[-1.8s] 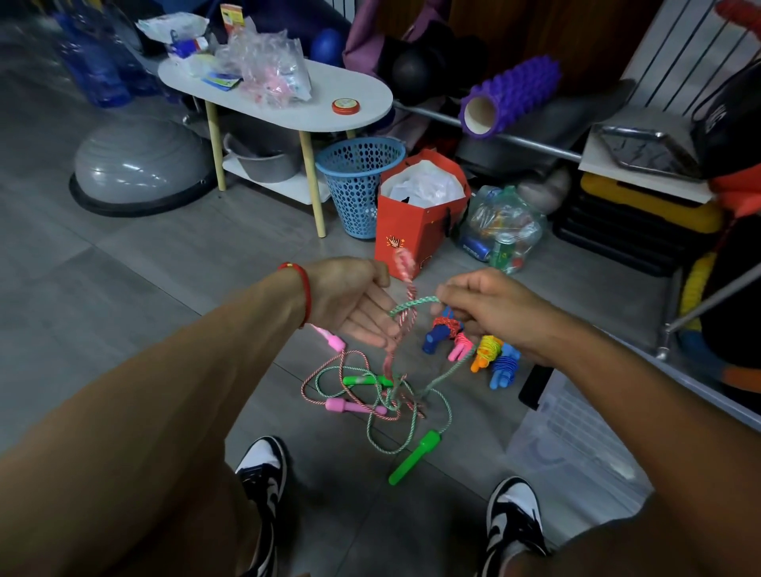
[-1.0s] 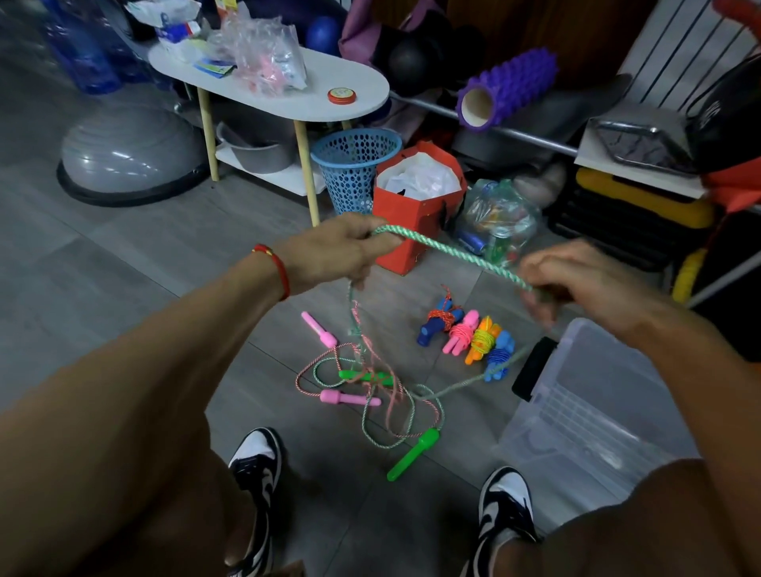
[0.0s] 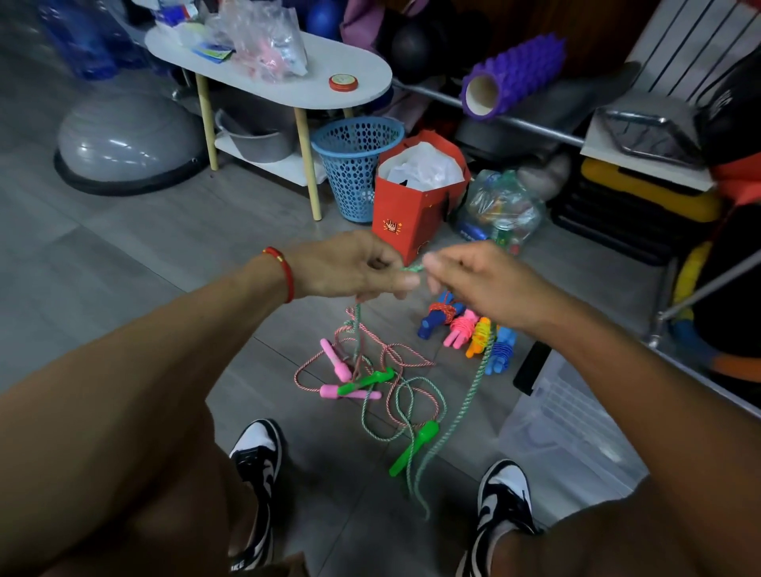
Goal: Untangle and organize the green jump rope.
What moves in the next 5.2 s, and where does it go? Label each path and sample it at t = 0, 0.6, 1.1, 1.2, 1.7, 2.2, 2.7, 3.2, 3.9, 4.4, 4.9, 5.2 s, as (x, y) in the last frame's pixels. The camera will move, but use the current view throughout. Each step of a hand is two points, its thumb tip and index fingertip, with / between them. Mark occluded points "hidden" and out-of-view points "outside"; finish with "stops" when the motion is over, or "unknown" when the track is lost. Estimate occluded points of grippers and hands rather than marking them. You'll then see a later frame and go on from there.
green jump rope: (416, 269) (433, 240) (424, 240) (435, 230) (460, 240) (438, 245) (441, 261) (475, 268) (452, 199) (388, 241) (407, 266) (383, 338)
left hand: (420, 277)/(402, 297) (400, 248)/(405, 248) (400, 250)/(392, 240) (402, 243)/(394, 233) (386, 284)/(386, 286) (415, 259)/(403, 267) (434, 247)/(417, 271) (389, 256)/(381, 274) (354, 282)/(348, 308) (372, 297)/(348, 299) (283, 347)/(273, 371) (315, 329)/(312, 312)
right hand: (420, 255)/(433, 295) (452, 245)/(451, 260) (459, 237)/(490, 287) (470, 227)/(467, 280) (544, 194)/(569, 226) (453, 243)/(453, 261) (415, 265)/(412, 271) (553, 217)/(551, 238) (568, 187)/(559, 198) (449, 199)/(441, 237) (602, 134)/(578, 159) (462, 271)/(456, 252)

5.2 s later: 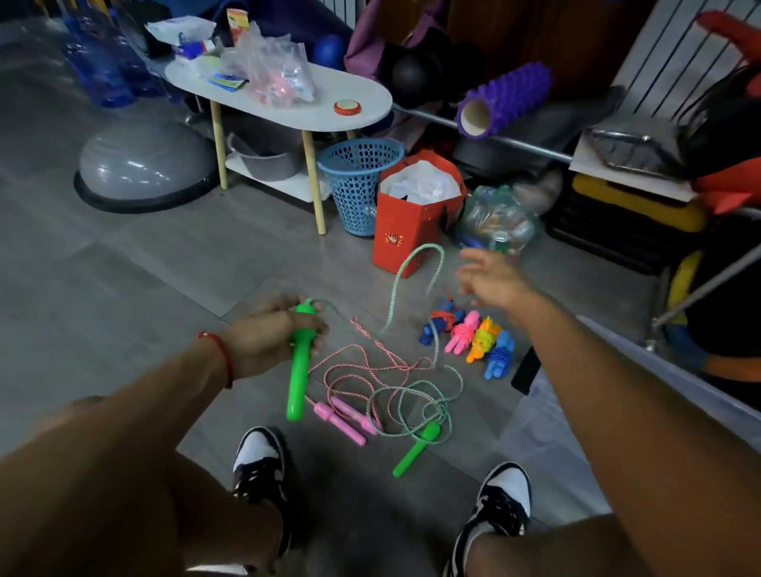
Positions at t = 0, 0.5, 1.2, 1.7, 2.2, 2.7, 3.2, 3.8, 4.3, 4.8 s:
green jump rope: (386, 333) (389, 384) (380, 399) (353, 390) (338, 383) (372, 350) (367, 355) (327, 298) (323, 330) (276, 335)
left hand: (324, 325)/(321, 309) (368, 368)/(374, 346) (369, 395)/(373, 404) (368, 404)/(373, 404) (356, 417)/(345, 419) (364, 385)/(336, 400) (363, 401)/(347, 422) (336, 321)/(313, 342) (341, 309)/(339, 339) (265, 272)/(264, 290)
right hand: (459, 273)/(453, 255) (411, 449)/(421, 457) (373, 450)/(368, 454) (364, 417)/(373, 435) (356, 331)/(363, 369) (397, 291)/(412, 335) (373, 319)/(374, 308) (401, 269)/(392, 310) (367, 329)/(373, 361) (436, 367)/(446, 396)

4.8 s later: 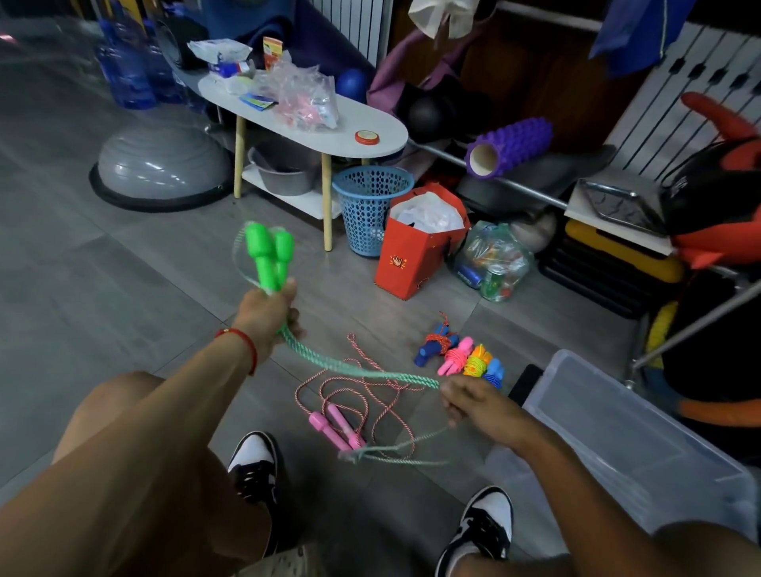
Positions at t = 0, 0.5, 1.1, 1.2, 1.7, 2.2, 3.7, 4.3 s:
green jump rope: (297, 339) (374, 337) (301, 301) (298, 303) (284, 319) (371, 376) (348, 354) (360, 363)
left hand: (291, 281)/(289, 297) (395, 339)/(389, 363) (285, 265)/(276, 280) (272, 263)/(263, 278) (254, 287)/(252, 296) (387, 365)/(382, 381) (366, 377)/(350, 365) (361, 373)/(353, 368)
right hand: (441, 382)/(448, 409) (387, 360)/(391, 385) (457, 392)/(464, 412) (466, 402)/(469, 420) (496, 449)/(496, 461) (411, 428)/(430, 444) (498, 407)/(490, 399) (470, 426)/(466, 416)

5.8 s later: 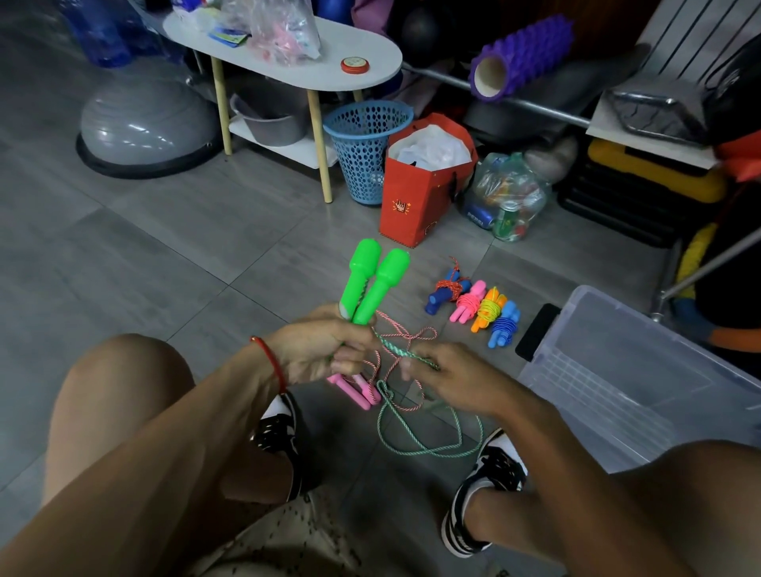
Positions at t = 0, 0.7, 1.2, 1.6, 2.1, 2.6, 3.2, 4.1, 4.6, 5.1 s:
green jump rope: (375, 321) (397, 360) (419, 379) (368, 342) (423, 416) (381, 339) (398, 404) (367, 353) (414, 413) (367, 366)
left hand: (376, 353)/(368, 328) (386, 405)/(376, 374) (432, 446)/(409, 354) (364, 389)/(357, 369) (392, 453)/(400, 386) (382, 408)/(383, 381) (380, 469)/(371, 377) (366, 396)/(360, 355) (392, 464)/(403, 393) (363, 417)/(363, 401)
right hand: (400, 358)/(409, 376) (396, 367)/(410, 349) (423, 368)/(423, 369) (379, 396)/(378, 380) (396, 385)/(412, 382) (401, 347)/(405, 372) (382, 383)/(404, 370) (383, 404)/(390, 396) (407, 384)/(405, 387) (378, 409)/(382, 399)

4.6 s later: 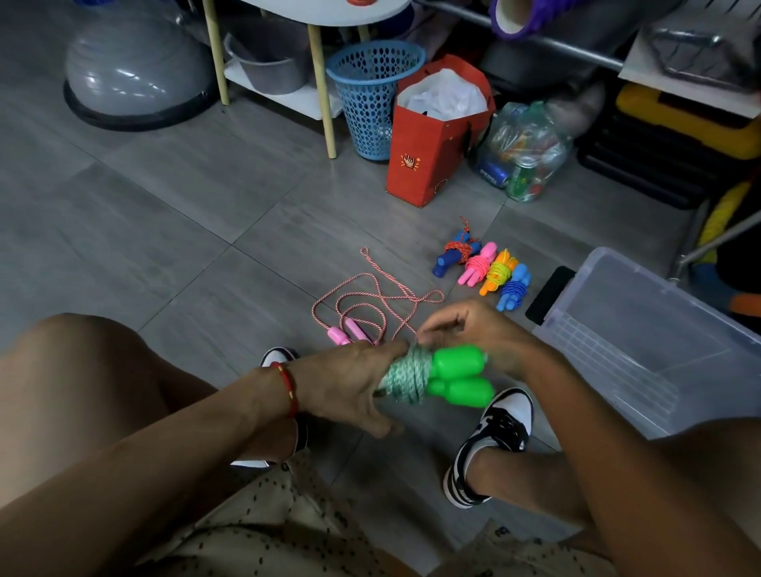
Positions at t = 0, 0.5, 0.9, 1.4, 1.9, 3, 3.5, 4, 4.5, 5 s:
green jump rope: (422, 375) (374, 327) (418, 388) (378, 316) (392, 364) (385, 349) (387, 341) (384, 338) (377, 333) (378, 334)
left hand: (398, 424)/(410, 354) (369, 378)/(370, 361) (388, 427)/(396, 362) (377, 365)/(387, 346) (377, 407)/(366, 346) (396, 363)/(386, 333) (396, 371)/(393, 303) (400, 365)/(396, 306) (389, 353)/(388, 303) (383, 342)/(395, 308)
right hand: (415, 345)/(413, 348) (385, 370)/(390, 360) (403, 359)/(415, 353) (397, 334)/(395, 369) (389, 363)/(411, 357) (398, 346)/(400, 346) (398, 336)/(406, 336) (397, 315)/(402, 318) (387, 342)/(385, 323) (393, 333)/(394, 321)

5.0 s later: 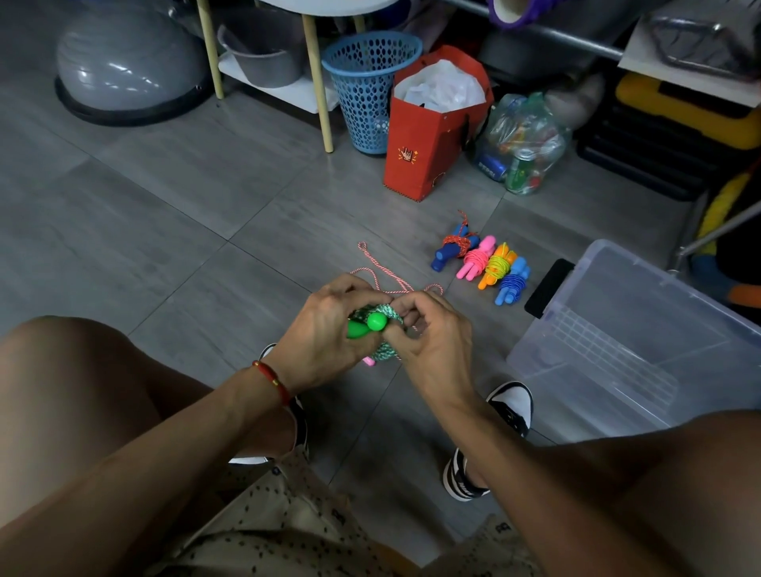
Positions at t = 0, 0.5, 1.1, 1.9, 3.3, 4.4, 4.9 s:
green jump rope: (376, 328) (375, 333) (390, 336) (379, 324) (377, 341) (388, 299) (377, 306)
left hand: (381, 336)/(393, 302) (373, 338)/(376, 314) (399, 327)/(390, 310) (379, 331)/(385, 305) (377, 347)/(383, 328) (408, 331)/(396, 281) (388, 336)/(382, 306)
right hand: (390, 327)/(392, 315) (390, 330)/(391, 304) (401, 316)/(406, 295) (394, 311)/(396, 304) (386, 327)/(385, 312) (419, 289)/(417, 295) (386, 320)/(399, 348)

